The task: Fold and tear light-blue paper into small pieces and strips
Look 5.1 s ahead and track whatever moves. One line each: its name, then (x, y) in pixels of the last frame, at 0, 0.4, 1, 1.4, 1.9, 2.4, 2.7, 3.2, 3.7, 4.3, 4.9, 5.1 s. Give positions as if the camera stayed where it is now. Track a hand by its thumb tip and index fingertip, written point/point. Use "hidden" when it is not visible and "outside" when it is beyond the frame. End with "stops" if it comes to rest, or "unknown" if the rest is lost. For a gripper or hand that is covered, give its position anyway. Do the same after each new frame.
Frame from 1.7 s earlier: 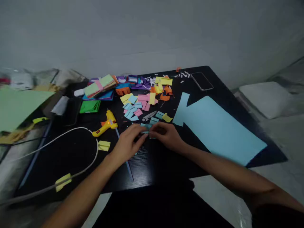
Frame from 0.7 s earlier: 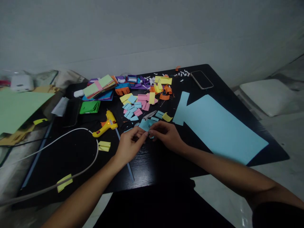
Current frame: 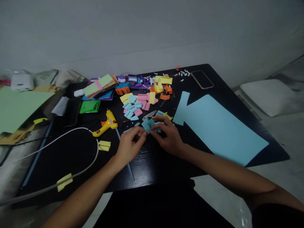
left hand: (146, 133)/(146, 137) (145, 132)/(146, 135) (144, 131)/(145, 135) (145, 130)/(144, 135) (148, 133)/(143, 127) (143, 132)/(145, 126) (143, 132)/(145, 126) (144, 132)/(146, 128) (145, 133)/(147, 127) (145, 131)/(145, 134) (146, 133)/(144, 136) (146, 134)/(146, 138)
right hand: (151, 131)/(151, 131) (151, 131)/(151, 133) (151, 133)/(149, 133) (150, 133)/(148, 134) (151, 133)/(148, 135) (151, 134)/(148, 132) (146, 136)/(152, 116) (147, 135)/(147, 124) (146, 134)/(149, 124) (148, 133)/(150, 127) (151, 136)/(150, 131) (151, 134)/(150, 134)

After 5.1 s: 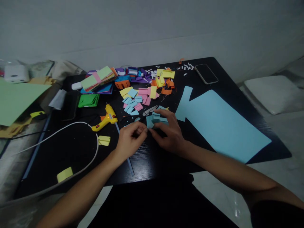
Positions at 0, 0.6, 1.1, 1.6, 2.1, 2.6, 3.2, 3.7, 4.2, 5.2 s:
left hand: (147, 130)/(146, 133) (148, 129)/(149, 130) (148, 128)/(148, 129) (148, 126)/(146, 120) (145, 127)/(143, 115) (145, 128)/(143, 117) (147, 128)/(148, 123) (145, 128)/(141, 122) (146, 128)/(142, 124) (146, 127)/(144, 122)
right hand: (152, 130)/(151, 129) (152, 130)/(150, 131) (152, 129)/(151, 131) (154, 130)/(147, 131) (153, 130)/(146, 130) (148, 129)/(151, 114) (150, 126)/(153, 115) (152, 130)/(149, 128) stops

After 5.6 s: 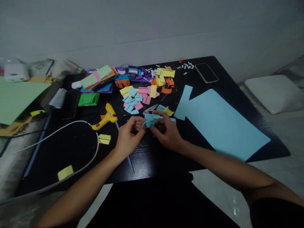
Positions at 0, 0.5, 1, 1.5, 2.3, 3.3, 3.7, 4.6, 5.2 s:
small light-blue paper piece: (150, 120) (148, 124) (149, 124) (150, 125) (152, 124) (153, 124) (153, 125) (149, 127) (148, 122)
left hand: (145, 127)/(145, 122) (145, 125)/(145, 122) (146, 128)/(146, 122) (148, 128)/(148, 123) (145, 127)/(144, 132) (144, 122)/(148, 122) (150, 131)/(151, 124) (148, 128)/(149, 125) (148, 126)/(143, 124)
right hand: (150, 127)/(151, 113) (150, 129)/(148, 123) (150, 127)/(148, 123) (152, 126)/(150, 124) (148, 125)/(152, 123) (149, 129)/(152, 124) (149, 129)/(152, 125) (153, 130)/(152, 124) (149, 126)/(155, 119)

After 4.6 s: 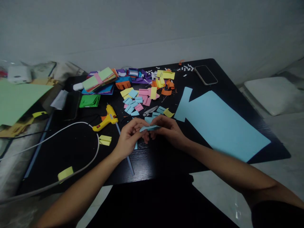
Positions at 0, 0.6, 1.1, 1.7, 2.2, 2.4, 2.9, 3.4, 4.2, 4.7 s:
left hand: (148, 129)/(149, 126) (148, 127)/(143, 125) (150, 128)/(143, 122) (147, 127)/(147, 128) (148, 127)/(148, 128) (146, 126)/(146, 128) (147, 126)/(145, 129) (147, 126)/(146, 128) (144, 123)/(143, 128) (144, 125)/(144, 129)
right hand: (153, 131)/(152, 126) (149, 128)/(156, 120) (149, 127)/(152, 126) (149, 128)/(151, 126) (148, 127)/(151, 128) (149, 126)/(152, 126) (149, 126)/(150, 126) (149, 127)/(151, 126) (149, 127)/(154, 128) (149, 129)/(150, 126)

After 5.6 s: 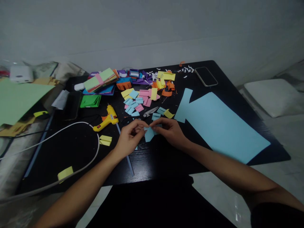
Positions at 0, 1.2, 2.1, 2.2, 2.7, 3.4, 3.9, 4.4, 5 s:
small light-blue paper piece: (149, 134) (149, 134) (146, 129) (147, 125) (147, 130) (147, 132) (147, 132) (149, 131) (149, 129)

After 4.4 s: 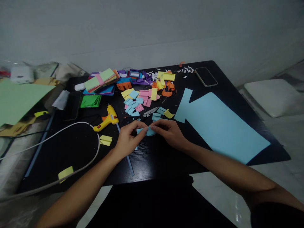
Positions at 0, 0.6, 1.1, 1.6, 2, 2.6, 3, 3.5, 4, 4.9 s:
left hand: (147, 129)/(147, 129) (149, 129)/(146, 129) (148, 128)/(146, 128) (145, 128)/(150, 130) (146, 129)/(144, 127) (149, 129)/(149, 129) (148, 129)/(149, 128) (148, 129)/(149, 129) (147, 128)/(148, 126) (146, 128)/(148, 122)
right hand: (150, 127)/(149, 129) (149, 131)/(151, 124) (150, 130)/(152, 127) (153, 127)/(152, 128) (150, 129)/(154, 123) (149, 128)/(150, 128) (150, 129)/(149, 128) (150, 129)/(150, 129) (150, 127)/(150, 127) (152, 125)/(150, 121)

